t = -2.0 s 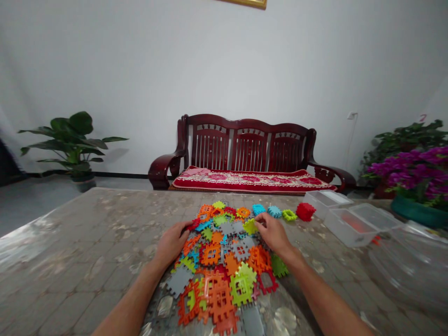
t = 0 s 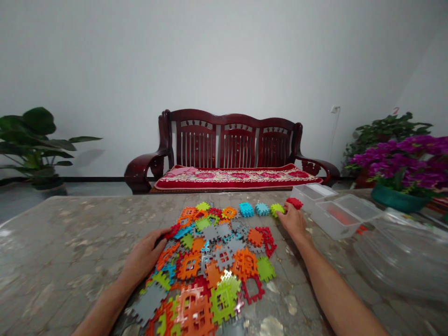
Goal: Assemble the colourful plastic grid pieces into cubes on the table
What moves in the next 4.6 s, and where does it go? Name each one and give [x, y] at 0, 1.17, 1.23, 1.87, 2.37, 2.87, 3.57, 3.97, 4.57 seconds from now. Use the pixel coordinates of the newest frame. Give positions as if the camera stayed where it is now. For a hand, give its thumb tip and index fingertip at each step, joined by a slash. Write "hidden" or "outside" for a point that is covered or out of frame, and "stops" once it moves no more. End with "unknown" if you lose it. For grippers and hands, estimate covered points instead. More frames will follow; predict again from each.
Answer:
lime green grid piece: [203, 206] [203, 206] [203, 206] [200, 210] [202, 213] [202, 215] [198, 213] [198, 212] [278, 228]
right hand: [278, 211]/[283, 203] [221, 210]/[217, 204] [216, 208]/[213, 202] [203, 208]/[199, 205] [210, 213]/[202, 212] [214, 208]/[205, 206] [199, 219]/[197, 214] [200, 208]/[199, 205] [285, 226]/[281, 221]

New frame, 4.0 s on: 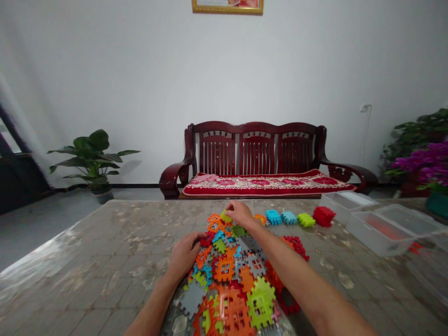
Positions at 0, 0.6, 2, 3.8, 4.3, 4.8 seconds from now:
lime green grid piece: [226, 217] [308, 238] [306, 215] stops
lime green open frame piece: hidden [245, 222] [245, 222] hidden [258, 237] [257, 235]
right hand: [228, 213]/[226, 210] [317, 236]/[312, 231] [310, 219]/[315, 208] unknown

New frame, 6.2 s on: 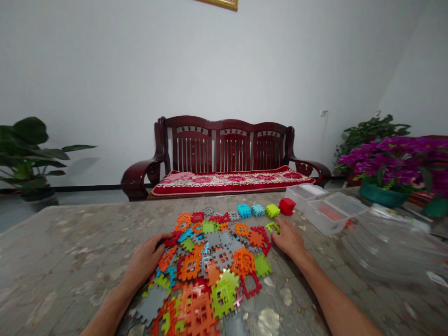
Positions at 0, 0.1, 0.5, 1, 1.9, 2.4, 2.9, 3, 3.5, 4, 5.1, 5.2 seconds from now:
lime green open frame piece: [272, 228] [275, 229] [276, 227] [274, 207] stops
lime green solid grid piece: [228, 282] [228, 282] [228, 282] [228, 282] [228, 282] hidden hidden hidden [252, 248] [271, 231] [282, 226] [284, 227]
lime green window piece: [224, 298] [224, 298] [224, 298] [224, 298] [224, 298] [224, 298] [223, 299] [223, 298] [240, 252] [252, 246] stops
right hand: [276, 232]/[276, 220] [278, 232]/[278, 220] [280, 231]/[280, 218] [278, 211]/[281, 202] [250, 241]/[246, 238] [241, 290]/[213, 287] [237, 294]/[218, 292] [238, 294]/[219, 291] [254, 257]/[241, 245] [277, 225]/[272, 221] [285, 231]/[284, 222] [286, 231]/[286, 224]

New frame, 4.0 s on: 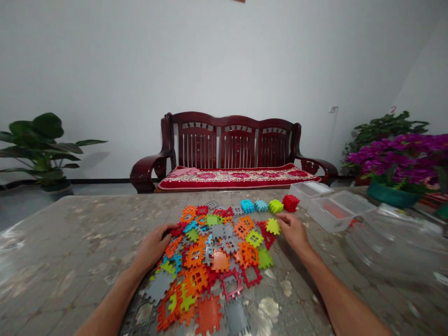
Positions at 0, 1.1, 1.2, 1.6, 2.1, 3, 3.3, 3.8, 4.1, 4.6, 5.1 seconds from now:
lime green solid grid piece: [273, 226] [284, 221] [287, 222] [288, 221] [277, 202] stops
lime green window piece: [254, 239] [254, 239] [254, 239] [254, 239] [254, 239] [254, 239] [252, 238] [248, 231] [258, 219] [287, 224] [287, 223]
right hand: [279, 220]/[274, 216] [287, 226]/[287, 218] [288, 227]/[288, 220] [292, 225]/[291, 218] [282, 206]/[283, 198] [262, 247]/[247, 235] [255, 241]/[248, 241] [250, 230]/[253, 236] [260, 217]/[264, 223] [294, 225]/[290, 220] [290, 228]/[285, 217]

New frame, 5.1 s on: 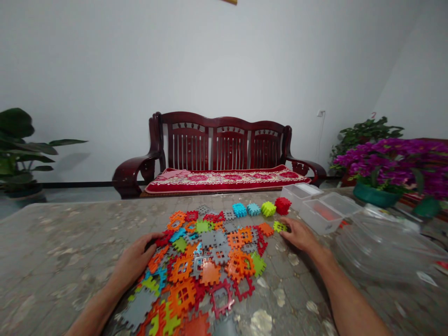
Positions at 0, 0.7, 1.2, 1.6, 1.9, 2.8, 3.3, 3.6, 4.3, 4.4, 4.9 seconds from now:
lime green window piece: [279, 227] [270, 204] stops
right hand: [282, 232]/[278, 221] [271, 204]/[275, 198] [268, 206]/[273, 200] [273, 211]/[278, 206] [270, 217]/[276, 217] [266, 214]/[274, 216] [272, 218]/[272, 219] [267, 227]/[264, 226] unknown

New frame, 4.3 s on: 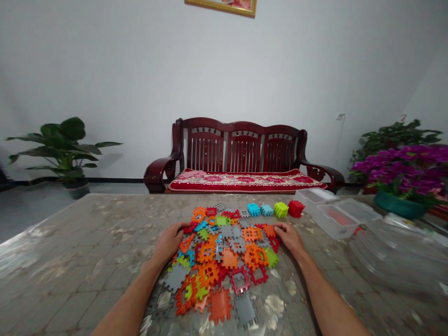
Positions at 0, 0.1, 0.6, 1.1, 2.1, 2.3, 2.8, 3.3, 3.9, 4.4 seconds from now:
left hand: [182, 231]/[190, 225] [182, 230]/[190, 225] [181, 231]/[190, 227] [187, 229]/[193, 226] [190, 233]/[194, 231] [187, 229]/[190, 229] [175, 227]/[179, 224] [177, 226]/[184, 224] [176, 230]/[185, 224] [184, 230]/[191, 228]

